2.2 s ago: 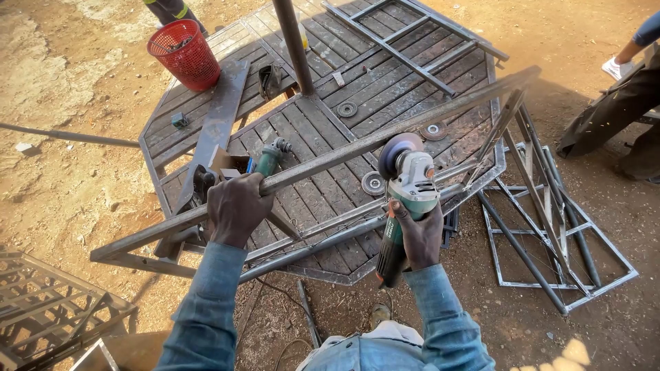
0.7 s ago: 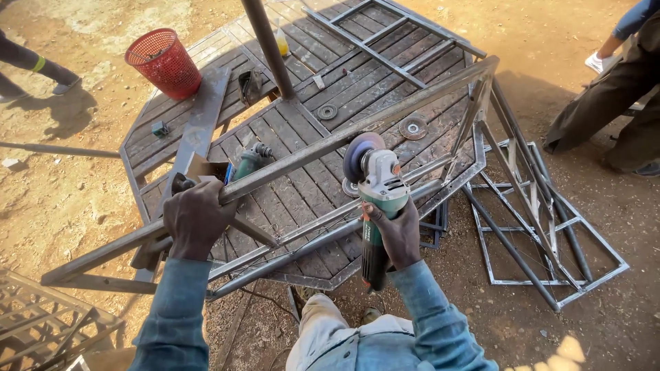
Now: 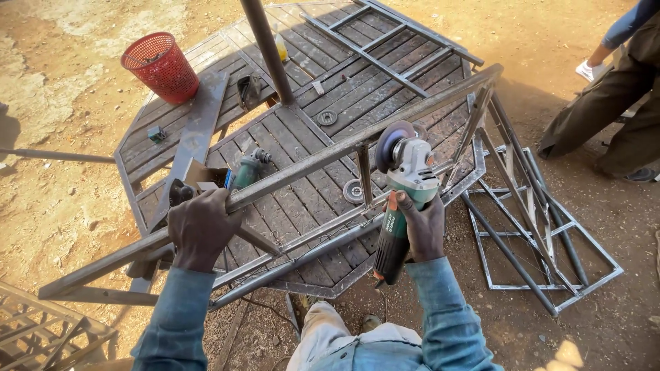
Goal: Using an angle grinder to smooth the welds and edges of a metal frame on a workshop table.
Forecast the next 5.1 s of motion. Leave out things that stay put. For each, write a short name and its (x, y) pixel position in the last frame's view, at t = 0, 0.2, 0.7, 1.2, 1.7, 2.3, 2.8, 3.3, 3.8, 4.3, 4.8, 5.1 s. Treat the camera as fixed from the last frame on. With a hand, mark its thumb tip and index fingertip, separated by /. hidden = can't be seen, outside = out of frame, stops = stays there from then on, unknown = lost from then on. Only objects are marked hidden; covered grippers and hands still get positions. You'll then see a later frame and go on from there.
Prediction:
green and silver angle grinder with sanding disc: (406, 191) (415, 187) (388, 203) (415, 186) (432, 176) (395, 200) (419, 188) (459, 164) (464, 167) (440, 185) (461, 169) (450, 179)
right hand: (394, 188)/(401, 183) (408, 180)/(413, 176) (369, 201)/(384, 189) (410, 176)/(413, 172) (433, 167)/(432, 165) (381, 197)/(387, 187) (417, 181)/(418, 176) (473, 149)/(457, 154) (479, 151)/(463, 155) (440, 170)/(435, 170) (470, 155)/(461, 157) (449, 164)/(446, 164)

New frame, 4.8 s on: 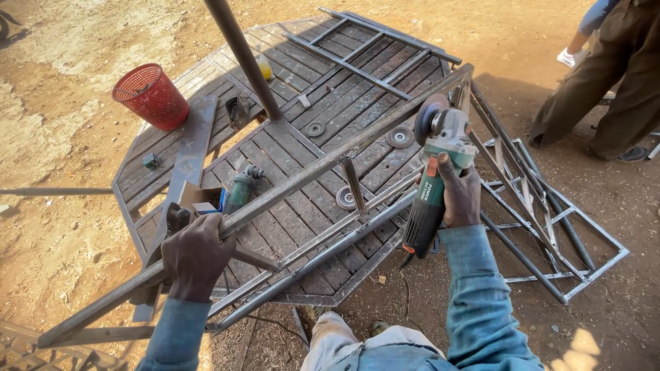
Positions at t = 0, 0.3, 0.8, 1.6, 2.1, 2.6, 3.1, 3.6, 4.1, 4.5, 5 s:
green and silver angle grinder with sanding disc: (439, 165) (430, 176) (409, 206) (436, 240) (423, 232) (366, 219) (346, 228) (344, 226) (343, 226) (345, 225) (342, 230)
long welded metal tube frame: (292, 183) (293, 182) (296, 184) (343, 136) (334, 133) stops
left hand: (237, 226)/(222, 226) (242, 229)/(223, 225) (243, 234)/(224, 233) (309, 172)/(298, 168) (232, 191)/(233, 222) (234, 194)/(238, 230) (241, 197)/(246, 228) (244, 202)/(248, 232) stops
right hand: (445, 150)/(439, 153) (426, 161)/(425, 161) (395, 201)/(401, 199) (428, 232)/(432, 231) (408, 224)/(418, 222) (342, 223)/(358, 208) (319, 244)/(342, 220) (316, 243)/(342, 217) (314, 242)/(340, 213) (317, 243)/(342, 215) (314, 249)/(338, 217)

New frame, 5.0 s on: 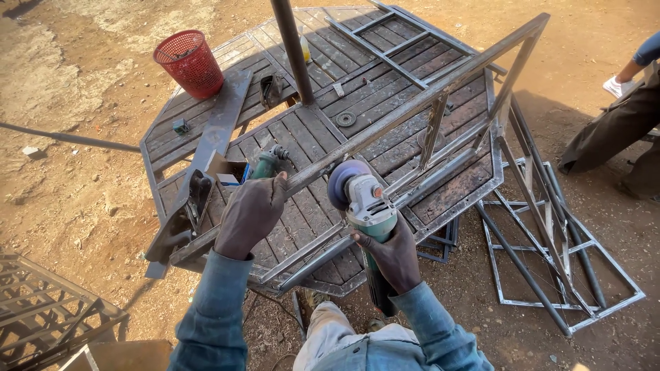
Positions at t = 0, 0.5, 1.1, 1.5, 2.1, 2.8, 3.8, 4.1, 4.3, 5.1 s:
green and silver angle grinder with sanding disc: (372, 222) (369, 220) (368, 217) (373, 212) (377, 216) (383, 213) (397, 211) (402, 205) (402, 207) (418, 193)
left hand: (283, 178)/(280, 210) (283, 176)/(282, 200) (285, 175)/(289, 185) (285, 176)/(290, 184) (285, 175)/(291, 182) (286, 177)/(292, 184) (290, 180)/(297, 187) stops
right hand: (343, 236)/(369, 208) (339, 234)/(365, 208) (338, 231)/(368, 203) (345, 229)/(371, 202) (351, 225)/(371, 202) (360, 220)/(378, 202) (376, 210)/(392, 199) (389, 201)/(399, 193) (385, 202)/(398, 195) (407, 185)/(416, 183)

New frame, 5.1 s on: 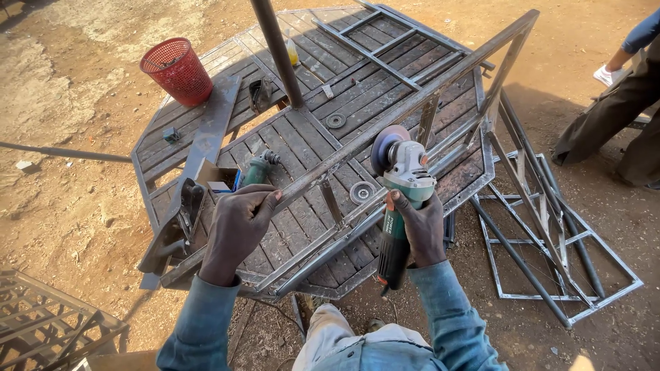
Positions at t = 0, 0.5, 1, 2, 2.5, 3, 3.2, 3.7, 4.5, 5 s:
green and silver angle grinder with sanding disc: (403, 195) (417, 218) (432, 235) (459, 247) (443, 244) (398, 233) (385, 233) (373, 241) (382, 226) (384, 215)
long welded metal tube frame: (371, 132) (371, 127) (391, 97) (382, 98) (389, 103) (401, 122) (407, 125) (412, 138) (410, 133) (421, 123)
left hand: (276, 190)/(282, 197) (290, 197)/(287, 189) (340, 160)/(335, 154) (283, 213)/(278, 183) (300, 223)/(291, 190) (320, 237)/(320, 211) (325, 242)/(324, 217) (335, 244)/(333, 219) (337, 243)/(326, 213) (340, 241)/(328, 214)
right hand: (392, 187)/(402, 185) (403, 213)/(414, 212) (418, 225)/(431, 227) (454, 241)/(460, 232) (430, 242)/(442, 229) (376, 252)/(409, 239) (369, 255)/(400, 228) (354, 257)/(381, 246) (367, 246)/(394, 228) (372, 231)/(398, 220)

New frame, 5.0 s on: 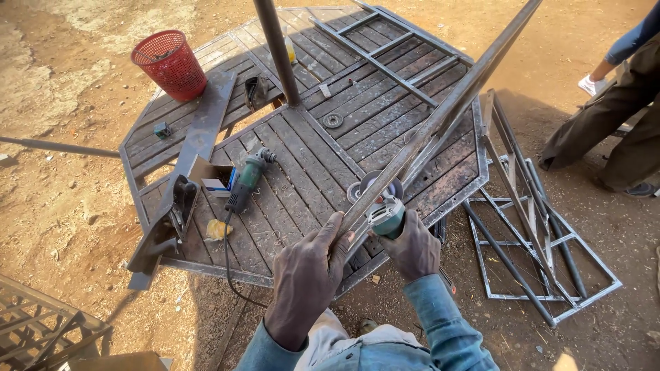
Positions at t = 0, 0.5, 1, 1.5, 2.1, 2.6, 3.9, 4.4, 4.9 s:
green and silver angle grinder with sanding disc: (387, 215) (395, 205) (398, 209) (403, 206) (404, 203) (411, 205) (411, 203) (393, 209) (387, 214)
long welded metal tube frame: (433, 124) (437, 123) (437, 128) (437, 123) (439, 115) (448, 118) (444, 116) (452, 120) (442, 120)
left hand: (349, 241)/(335, 213) (352, 240)/(340, 214) (355, 239)/(344, 239) (351, 234)/(341, 240) (351, 230)/(339, 240) (355, 233)/(348, 224) (357, 231)/(346, 231) (362, 232)/(351, 224) (358, 226)/(349, 234)
right hand: (375, 231)/(400, 220) (380, 221)/(410, 208) (379, 225)/(412, 208) (388, 222)/(419, 206) (387, 221)/(419, 201) (394, 220)/(430, 207) (398, 216)/(425, 206) (382, 223)/(407, 215) (371, 230)/(398, 219)

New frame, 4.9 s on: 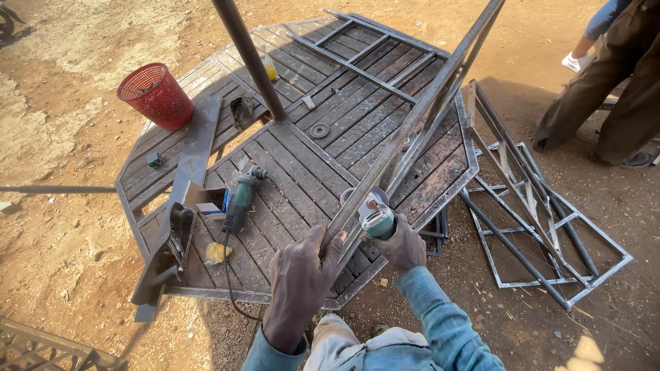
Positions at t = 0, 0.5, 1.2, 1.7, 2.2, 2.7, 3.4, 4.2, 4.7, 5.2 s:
green and silver angle grinder with sanding disc: (377, 220) (383, 222) (406, 243) (399, 240) (374, 223) (368, 216) (368, 232) (371, 226) (372, 211) (373, 230)
long welded metal tube frame: (409, 124) (409, 123) (400, 111) (373, 108) (363, 111) stops
left hand: (340, 238)/(334, 246) (339, 234)/(333, 234) (329, 221)/(316, 216) (272, 230)/(255, 242) (270, 220)/(255, 245) (269, 223)/(253, 245) stops
right hand: (363, 238)/(390, 223) (368, 237)/(384, 224) (382, 249)/(405, 249) (372, 247)/(398, 241) (347, 230)/(368, 221) (342, 219)/(363, 208) (349, 228)/(365, 225) (345, 223)/(363, 220) (343, 211)/(362, 202) (350, 222)/(365, 220)

